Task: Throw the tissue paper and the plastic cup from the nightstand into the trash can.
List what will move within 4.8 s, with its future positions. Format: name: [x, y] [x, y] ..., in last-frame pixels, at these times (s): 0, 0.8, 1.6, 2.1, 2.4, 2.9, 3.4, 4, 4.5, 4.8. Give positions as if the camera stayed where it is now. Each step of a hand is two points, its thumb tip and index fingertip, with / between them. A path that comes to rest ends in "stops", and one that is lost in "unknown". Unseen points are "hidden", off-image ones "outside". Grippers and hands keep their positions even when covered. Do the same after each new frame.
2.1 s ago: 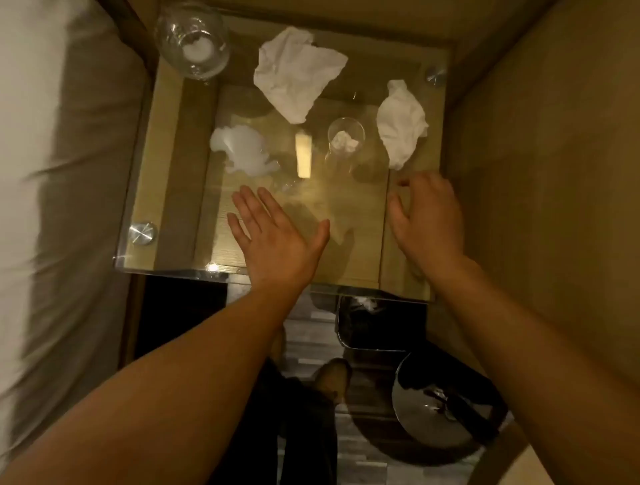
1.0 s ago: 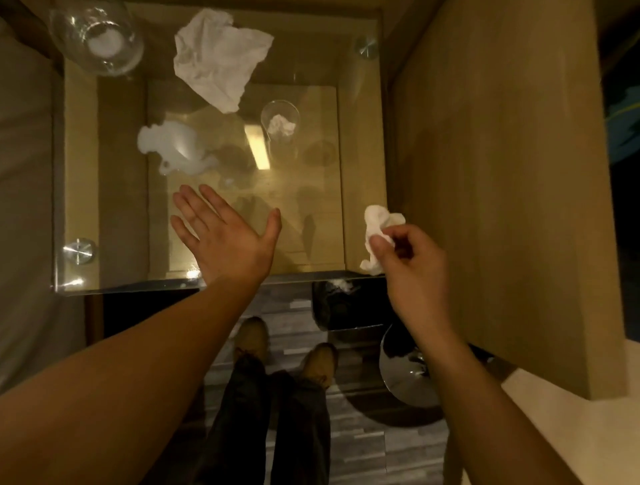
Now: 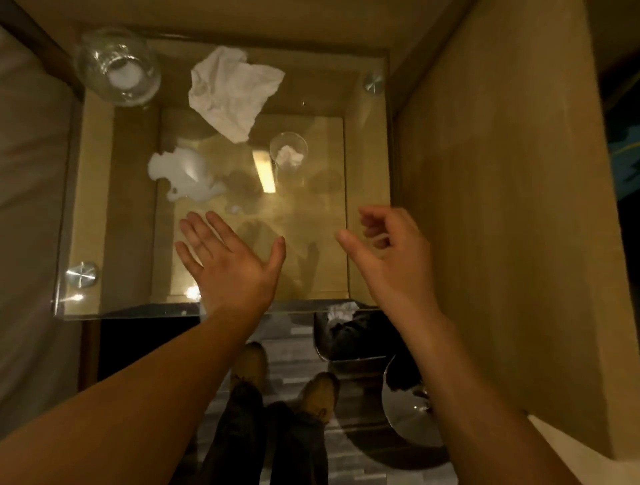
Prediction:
clear plastic cup with paper inside: [289, 152] [324, 192] [355, 336] hidden hidden hidden hidden hidden hidden hidden
large white tissue: [233, 91] [233, 91] [233, 91] [233, 91] [233, 91] [240, 111] [343, 208] [362, 338] [347, 326] [347, 326]
left hand: [277, 237]/[204, 215] [275, 234]/[203, 215] [277, 236]/[203, 215] [276, 235]/[204, 214] [277, 237]/[207, 217] [275, 236]/[206, 217] [275, 236]/[202, 214] [275, 235]/[202, 215] [274, 238]/[203, 216] [236, 238]/[201, 222]
right hand: [340, 233]/[356, 209] [300, 197]/[324, 176] [361, 340]/[383, 324] [325, 205]/[340, 186] [232, 108]/[248, 75] [245, 123]/[257, 119] [341, 231]/[356, 229] [370, 349]/[373, 345] [409, 337]/[403, 327] [360, 271]/[353, 267]

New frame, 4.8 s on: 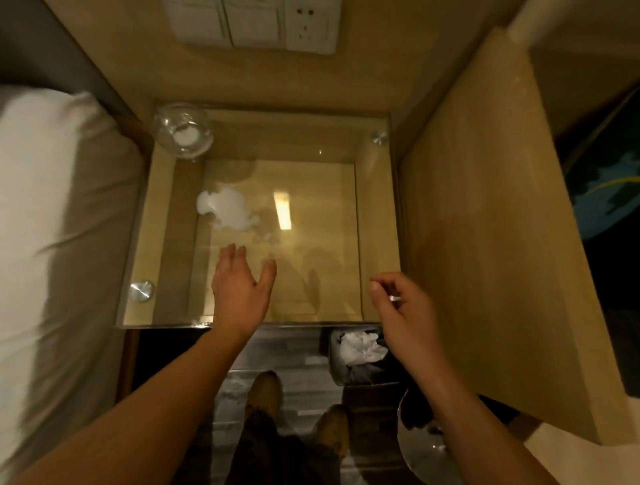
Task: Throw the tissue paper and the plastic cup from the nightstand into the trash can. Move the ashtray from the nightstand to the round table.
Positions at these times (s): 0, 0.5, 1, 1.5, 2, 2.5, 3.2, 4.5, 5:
round glass ashtray: [184, 131] [184, 131] [184, 131] [186, 132] [189, 126] [364, 163] outside outside outside
left hand: [269, 259]/[239, 247] [101, 168]/[101, 198] [127, 114]/[123, 137] [156, 129]/[144, 140] [154, 115]/[151, 134] [318, 122]/[297, 146] outside outside outside
right hand: [373, 284]/[367, 280] [265, 145]/[268, 160] [201, 109]/[205, 120] [215, 126]/[204, 126] [215, 119]/[216, 133] [418, 172]/[409, 181] outside outside outside

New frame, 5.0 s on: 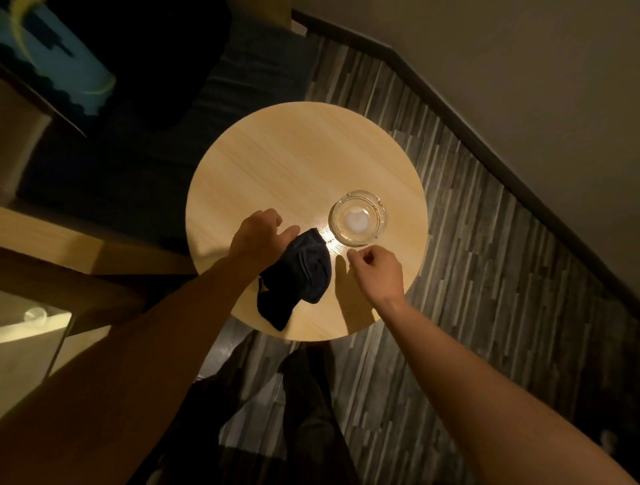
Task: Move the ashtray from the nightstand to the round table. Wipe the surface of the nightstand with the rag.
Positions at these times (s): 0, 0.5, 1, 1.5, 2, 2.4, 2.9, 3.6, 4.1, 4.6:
dark cloth rag: [296, 276] [298, 273] [245, 282] outside outside outside outside outside outside outside
left hand: [294, 228]/[277, 229] [287, 267]/[269, 263] [229, 284]/[221, 291] outside outside outside outside outside outside outside
right hand: [354, 251]/[356, 266] [302, 274]/[318, 277] [266, 281]/[281, 285] outside outside outside outside outside outside outside

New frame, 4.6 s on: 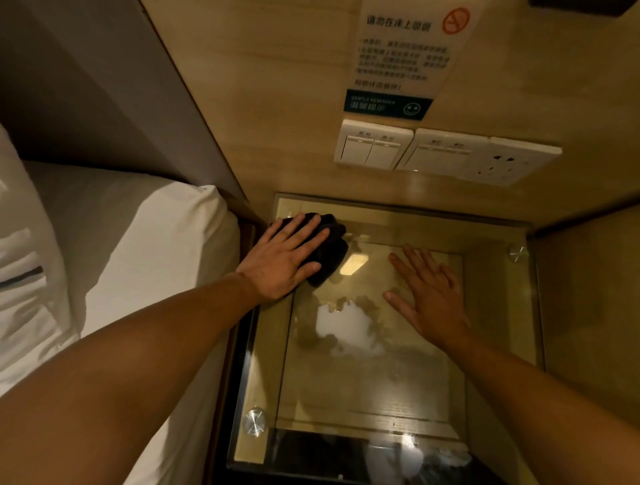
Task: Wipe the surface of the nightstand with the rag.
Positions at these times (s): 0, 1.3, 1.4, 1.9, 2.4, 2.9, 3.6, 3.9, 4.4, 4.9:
dark cloth rag: [313, 248] [300, 350] [299, 358] [296, 404] [301, 447] [346, 479] [388, 293] [355, 231] [338, 221] [336, 263]
left hand: [317, 262]/[324, 228] [302, 371]/[304, 329] [300, 379]/[303, 335] [300, 431]/[297, 381] [300, 478]/[302, 431] [329, 470]/[334, 438] [367, 317]/[355, 269] [311, 340]/[305, 297] [306, 343]/[301, 303] [307, 343]/[302, 303]
right hand: [388, 293]/[396, 255] [386, 387]/[410, 319] [381, 417]/[415, 341] [375, 429]/[415, 350] [376, 429]/[415, 350] [388, 463]/[392, 400] [386, 278]/[383, 259] [357, 229]/[349, 207] [340, 246]/[328, 220] [345, 289]/[327, 261]

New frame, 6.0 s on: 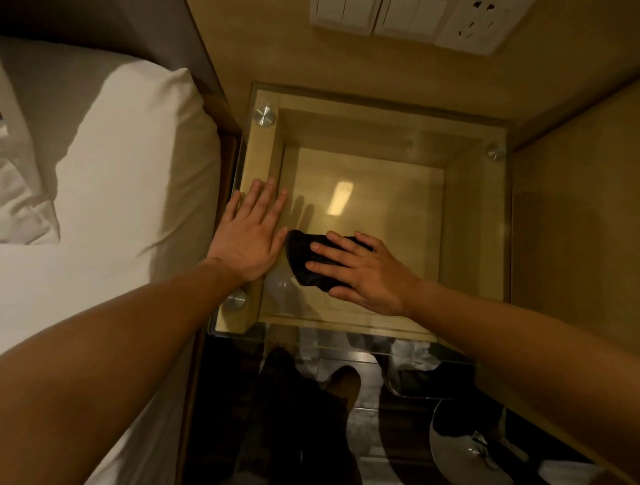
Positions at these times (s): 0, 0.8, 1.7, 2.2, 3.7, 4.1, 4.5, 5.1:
dark cloth rag: [322, 261] [318, 328] [434, 148] [400, 121] [392, 342] [450, 339] [516, 153] [470, 139]
left hand: [287, 225]/[281, 188] [287, 226]/[281, 188] [355, 203]/[345, 168] [355, 203]/[346, 167] [358, 206]/[347, 170] [418, 234]/[411, 195] stops
right hand: [332, 286]/[314, 258] [332, 354]/[308, 330] [440, 143]/[432, 121] [393, 145]/[384, 118] [409, 366]/[381, 345] [466, 335]/[445, 316] [521, 154]/[516, 132] [468, 160]/[460, 136]

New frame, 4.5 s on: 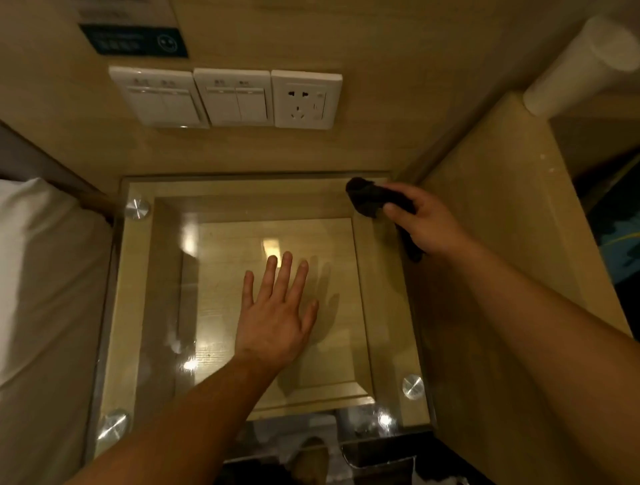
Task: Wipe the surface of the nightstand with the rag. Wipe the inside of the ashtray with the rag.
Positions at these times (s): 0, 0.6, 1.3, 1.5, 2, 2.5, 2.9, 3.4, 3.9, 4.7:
dark cloth rag: [382, 208] [350, 194] [362, 299] [365, 334] [373, 393] [381, 439] outside outside outside outside
left hand: [314, 299]/[301, 261] [314, 297]/[301, 258] [314, 298]/[301, 260] [314, 297]/[301, 260] [314, 300]/[301, 261] [327, 315]/[318, 274] outside outside outside outside
right hand: [386, 208]/[377, 188] [353, 214]/[342, 192] [368, 324]/[353, 296] [373, 360]/[357, 331] [387, 416]/[367, 392] [405, 451]/[378, 429] outside outside outside outside

